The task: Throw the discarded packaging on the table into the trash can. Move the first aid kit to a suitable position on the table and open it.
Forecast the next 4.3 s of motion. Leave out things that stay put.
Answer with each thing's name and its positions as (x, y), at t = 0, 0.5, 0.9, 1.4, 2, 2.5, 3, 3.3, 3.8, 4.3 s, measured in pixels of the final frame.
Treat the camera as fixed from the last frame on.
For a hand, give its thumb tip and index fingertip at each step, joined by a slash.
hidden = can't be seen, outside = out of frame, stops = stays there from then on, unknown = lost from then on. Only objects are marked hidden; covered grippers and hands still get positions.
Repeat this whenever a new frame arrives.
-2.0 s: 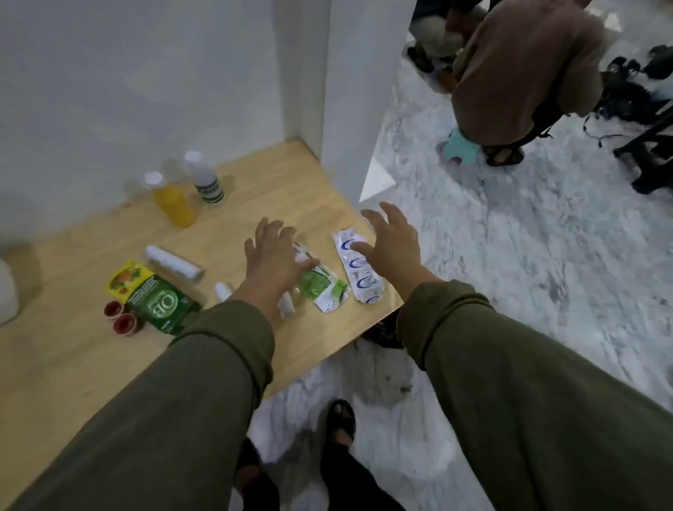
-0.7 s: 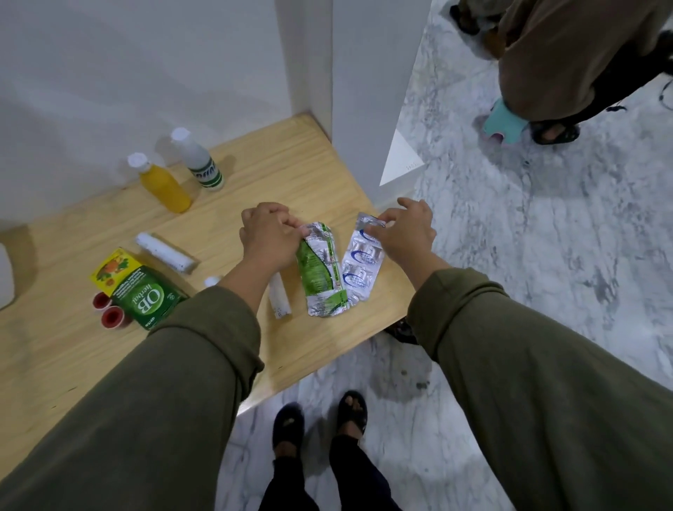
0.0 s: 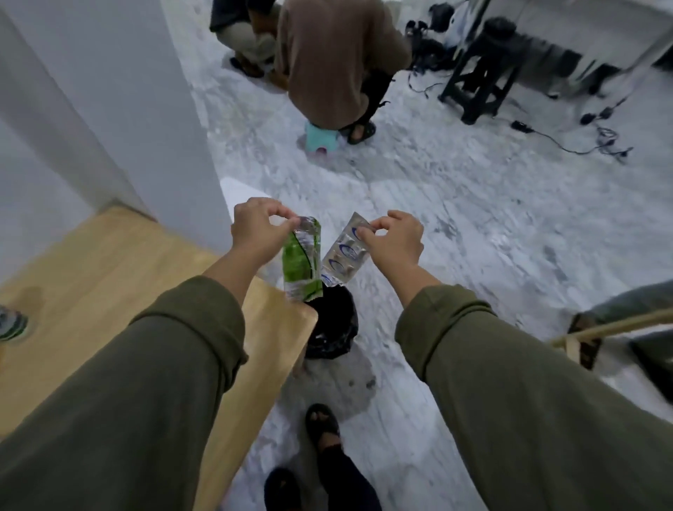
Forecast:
green foil packet: (302, 259) (328, 250) (320, 282) (320, 282) hidden hidden hidden hidden hidden hidden
silver and blue medicine strip: (346, 251) (351, 282) (319, 328) (319, 328) (319, 328) hidden hidden hidden hidden hidden
left hand: (299, 215)/(297, 216) (333, 234)/(330, 233) (327, 258)/(318, 246) (311, 237)/(293, 194) (169, 279)/(100, 181) unknown
right hand: (359, 225)/(364, 231) (366, 247)/(368, 253) (340, 263)/(349, 257) (332, 226)/(346, 208) (230, 236)/(247, 174) outside unknown

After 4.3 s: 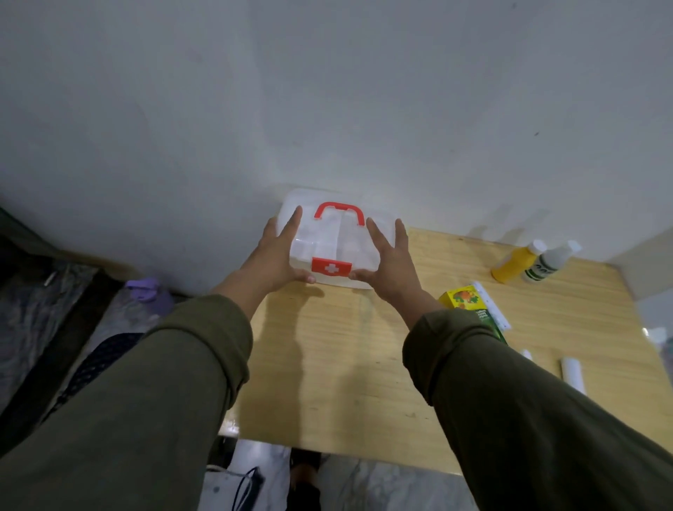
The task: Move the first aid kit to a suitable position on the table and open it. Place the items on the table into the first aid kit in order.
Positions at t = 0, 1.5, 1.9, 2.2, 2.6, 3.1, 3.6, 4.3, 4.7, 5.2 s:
first aid kit with clear lid and red handle: (334, 242) (336, 266) (338, 269) (339, 262) (338, 262) (338, 263) (343, 266) stops
left hand: (317, 277)/(296, 206) (311, 292)/(280, 221) (303, 284)/(260, 204) (306, 284)/(275, 202) (307, 286)/(274, 200) (305, 284)/(275, 203) (323, 282)/(292, 206) (466, 353)/(452, 263) (477, 340)/(485, 267) (457, 334)/(470, 275)
right hand: (350, 271)/(374, 218) (345, 291)/(339, 268) (354, 215)/(357, 210) (368, 152)/(371, 153) (375, 133)/(382, 125) (366, 159)/(375, 140) (367, 212)/(385, 169) (512, 343)/(548, 297) (505, 369)/(556, 338) (472, 358)/(514, 336)

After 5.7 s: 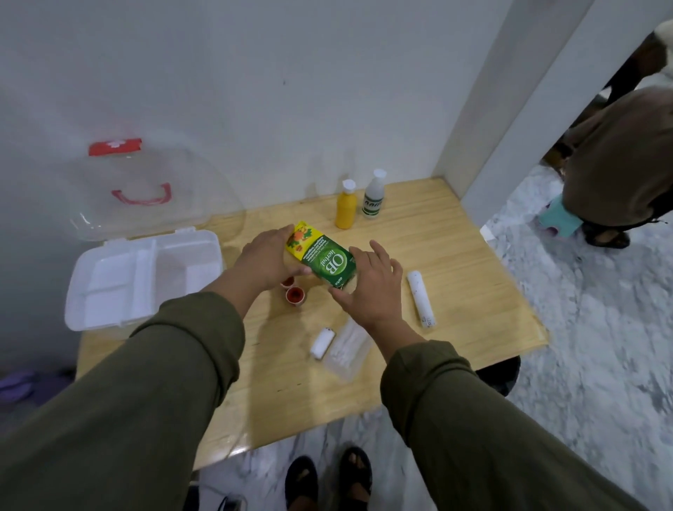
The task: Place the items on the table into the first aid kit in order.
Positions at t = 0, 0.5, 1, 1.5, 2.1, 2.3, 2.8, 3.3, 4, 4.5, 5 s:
green and yellow OB Herbal box: (321, 255) (228, 222) (187, 247) (183, 256) (179, 256) (174, 265) (177, 271) (155, 280) (161, 283) (165, 280) (173, 278)
left hand: (310, 269)/(292, 220) (220, 244)/(181, 208) (154, 305)/(86, 252) (152, 316)/(74, 272) (147, 309)/(64, 267) (148, 310)/(63, 268) (149, 310)/(66, 268) (149, 310)/(67, 268) (148, 311)/(67, 268) (148, 311)/(69, 269) (153, 295)/(90, 247)
right hand: (330, 283)/(352, 245) (261, 253)/(262, 198) (219, 264)/(215, 215) (205, 266)/(207, 219) (194, 262)/(194, 222) (186, 272)/(186, 231) (186, 282)/(191, 237) (141, 245)/(147, 209) (139, 243)/(142, 227) (138, 246)/(135, 240) (169, 239)/(169, 207)

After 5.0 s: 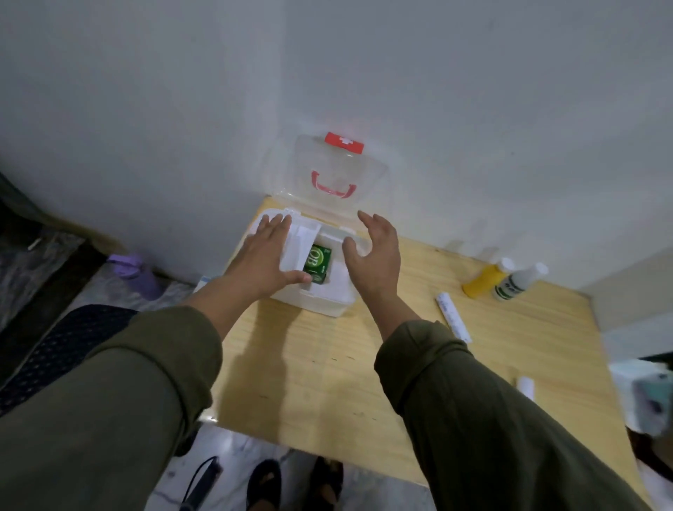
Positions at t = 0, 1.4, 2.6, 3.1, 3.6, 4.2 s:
translucent white plastic packet: (426, 424) (426, 424) (438, 400) (386, 304) (350, 274) (331, 271)
left hand: (310, 274)/(286, 211) (431, 458)/(419, 388) (413, 428)/(402, 371) (352, 319)/(339, 260) (302, 287)/(271, 217) (296, 293)/(266, 219)
right hand: (348, 237)/(360, 210) (456, 445)/(464, 385) (455, 421)/(455, 370) (402, 330)/(414, 283) (359, 294)/(373, 254) (332, 289)/(345, 250)

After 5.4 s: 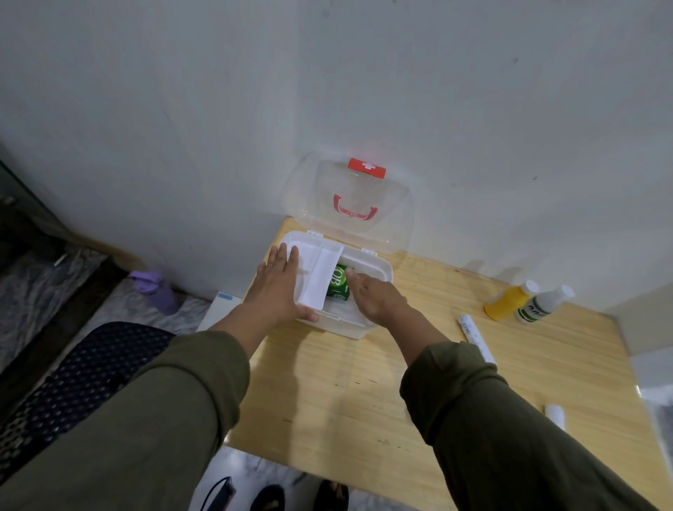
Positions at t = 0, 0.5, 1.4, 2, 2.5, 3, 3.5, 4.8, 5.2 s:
left hand: (320, 315)/(291, 242) (321, 314)/(292, 242) (321, 315)/(293, 244) (321, 314)/(294, 243) (318, 312)/(293, 242) (405, 291)/(390, 211) (523, 304)/(512, 230) (529, 285)/(538, 267) (524, 284)/(531, 269)
right hand: (348, 267)/(350, 272) (361, 255)/(357, 232) (374, 252)/(349, 256) (357, 254)/(337, 263) (348, 253)/(332, 254) (438, 285)/(453, 252) (555, 300)/(575, 264) (556, 289)/(557, 273) (557, 293)/(558, 282)

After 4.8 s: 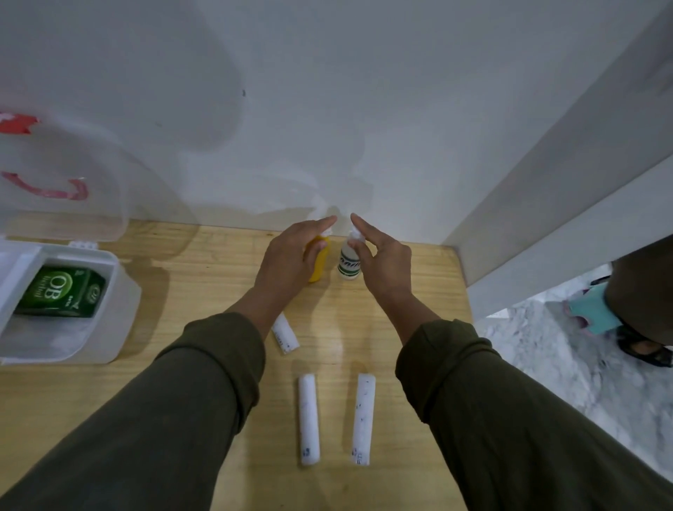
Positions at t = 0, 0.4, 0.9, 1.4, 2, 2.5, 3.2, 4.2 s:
yellow bottle with white cap: (317, 261) (307, 260) (180, 229) outside (8, 269) (0, 272) (20, 286) (17, 296)
white bottle with green label: (350, 258) (350, 264) (244, 245) outside (8, 284) (23, 299) (32, 311) (33, 321)
left hand: (321, 239)/(330, 214) (306, 241)/(316, 219) (181, 196)/(191, 165) outside (37, 238)/(45, 224) (35, 244)/(37, 232) (52, 262)/(56, 252) (28, 253)/(43, 217)
right hand: (351, 238)/(355, 216) (350, 242)/(352, 228) (247, 209)/(257, 198) (23, 221)/(45, 209) (35, 257)/(55, 249) (53, 276)/(64, 266) (62, 291)/(70, 281) (86, 305)/(97, 258)

